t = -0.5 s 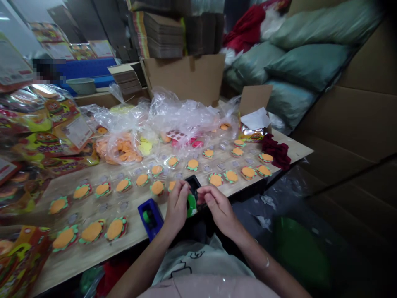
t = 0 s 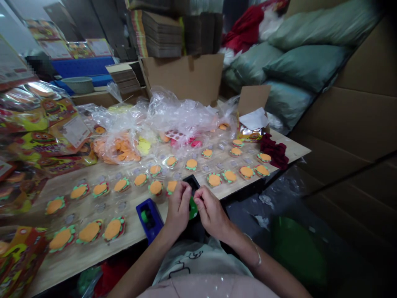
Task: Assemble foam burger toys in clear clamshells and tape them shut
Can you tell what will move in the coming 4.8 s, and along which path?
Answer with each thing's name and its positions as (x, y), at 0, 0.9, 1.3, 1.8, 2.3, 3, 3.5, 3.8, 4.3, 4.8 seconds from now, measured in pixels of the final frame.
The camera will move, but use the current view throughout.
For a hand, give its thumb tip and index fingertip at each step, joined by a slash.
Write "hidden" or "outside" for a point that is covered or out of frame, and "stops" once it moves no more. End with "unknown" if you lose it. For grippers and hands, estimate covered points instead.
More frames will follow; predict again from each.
green tape roll: (192, 208) (192, 208) (191, 202) (192, 203) (196, 204) (196, 193) (196, 179) stops
left hand: (189, 189)/(191, 195) (191, 190)/(192, 196) (190, 185)/(192, 193) (193, 184)/(193, 191) (198, 215)/(196, 195) (193, 197)/(198, 189) (195, 184)/(195, 182) (194, 183)/(196, 182) (194, 189)/(196, 183) (195, 186)/(195, 187)
right hand: (198, 200)/(195, 204) (199, 203)/(198, 207) (203, 204)/(203, 208) (196, 208)/(194, 204) (205, 200)/(207, 203) (200, 199)/(198, 199) (199, 192)/(198, 193) (199, 192)/(198, 193) (199, 192)/(197, 186) (196, 191)/(194, 185)

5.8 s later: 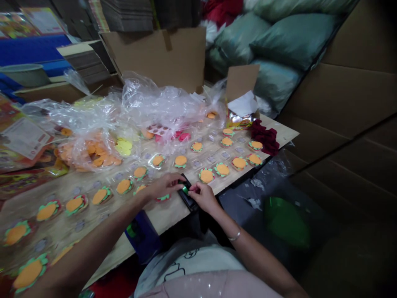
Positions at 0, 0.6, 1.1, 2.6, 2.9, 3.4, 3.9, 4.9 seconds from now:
left hand: (184, 187)/(187, 185) (185, 188)/(186, 183) (199, 204)/(191, 183) (198, 206)/(188, 184) (204, 222)/(204, 219) (196, 210)/(198, 213) (201, 203)/(202, 207) (200, 209)/(201, 209)
right hand: (189, 193)/(190, 192) (207, 211)/(209, 212) (204, 213)/(205, 216) (210, 214)/(211, 219) (208, 221)/(207, 226) (204, 217)/(204, 219) (207, 209)/(210, 216) (215, 198)/(216, 204)

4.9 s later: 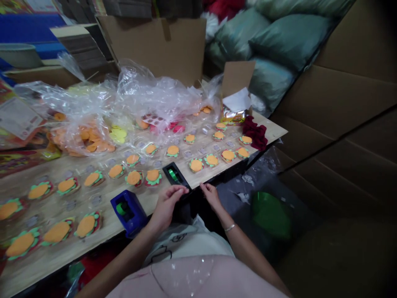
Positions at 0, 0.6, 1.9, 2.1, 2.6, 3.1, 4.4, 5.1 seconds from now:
left hand: (184, 191)/(185, 192) (173, 204)/(173, 206) (171, 206)/(172, 208) (172, 206)/(173, 207) (168, 212)/(163, 206) (171, 207)/(174, 211) (149, 251)/(151, 248) (78, 246)/(78, 251)
right hand: (201, 185)/(203, 192) (201, 186)/(201, 193) (194, 201)/(195, 205) (177, 207)/(175, 208) (173, 208)/(174, 213) (173, 205)/(174, 208) (142, 240)/(148, 211) (105, 231)/(102, 231)

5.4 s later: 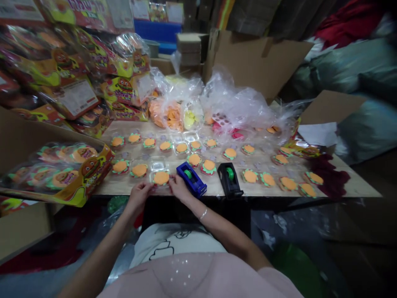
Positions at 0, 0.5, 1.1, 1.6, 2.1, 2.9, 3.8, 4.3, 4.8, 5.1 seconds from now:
foam burger in clear clamshell: (161, 178) (182, 229) (183, 231) (184, 239) (175, 229) (179, 237) (179, 232) (178, 238) (175, 230) (176, 231)
left hand: (154, 185)/(149, 187) (178, 222)/(183, 214) (175, 222)/(181, 213) (176, 224)/(181, 231) (176, 209)/(170, 218) (182, 220)/(178, 227) (184, 236)/(181, 224) (185, 221)/(183, 225) (172, 211)/(170, 216) (174, 212)/(176, 214)
right hand: (170, 179)/(167, 179) (190, 205)/(188, 194) (190, 222)/(189, 216) (192, 222)/(192, 228) (186, 220)/(186, 220) (183, 220)/(186, 224) (190, 223)/(184, 216) (185, 224)/(187, 225) (188, 222)/(191, 225) (188, 222)/(191, 226)

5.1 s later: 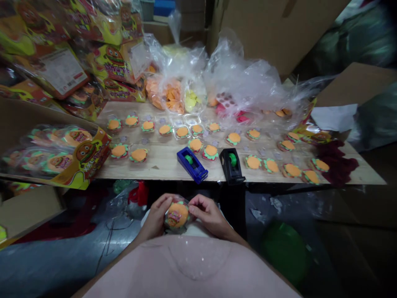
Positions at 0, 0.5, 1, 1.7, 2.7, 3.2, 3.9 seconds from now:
foam burger in clear clamshell: (176, 215) (182, 215) (195, 201) (193, 206) (193, 215) (192, 214) (188, 208)
left hand: (174, 197)/(177, 199) (179, 197)/(181, 197) (200, 187)/(200, 188) (199, 190)/(200, 192) (199, 198)/(202, 202) (201, 198)/(202, 202) (198, 188)/(188, 193)
right hand: (189, 208)/(192, 211) (194, 206)/(195, 209) (222, 182)/(221, 187) (209, 195)/(211, 202) (204, 206)/(208, 215) (202, 201)/(208, 211) (195, 194)/(198, 199)

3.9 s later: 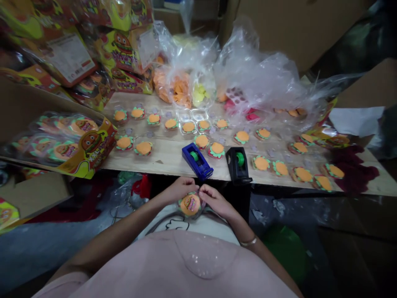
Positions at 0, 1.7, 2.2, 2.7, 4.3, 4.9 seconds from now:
foam burger in clear clamshell: (190, 204) (173, 187) (170, 154) stops
foam burger in clear clamshell: (261, 164) (261, 164) (261, 164) (261, 164) (266, 156) (237, 188)
left hand: (201, 185)/(191, 189) (171, 174)/(170, 179) (159, 150)/(159, 155) (180, 159)/(178, 163) (267, 144)/(264, 145) (239, 173)/(234, 174)
right hand: (198, 192)/(201, 197) (175, 172)/(174, 177) (188, 185)/(191, 191) (261, 186)/(258, 191) (277, 169)/(271, 167) (269, 178)/(258, 166)

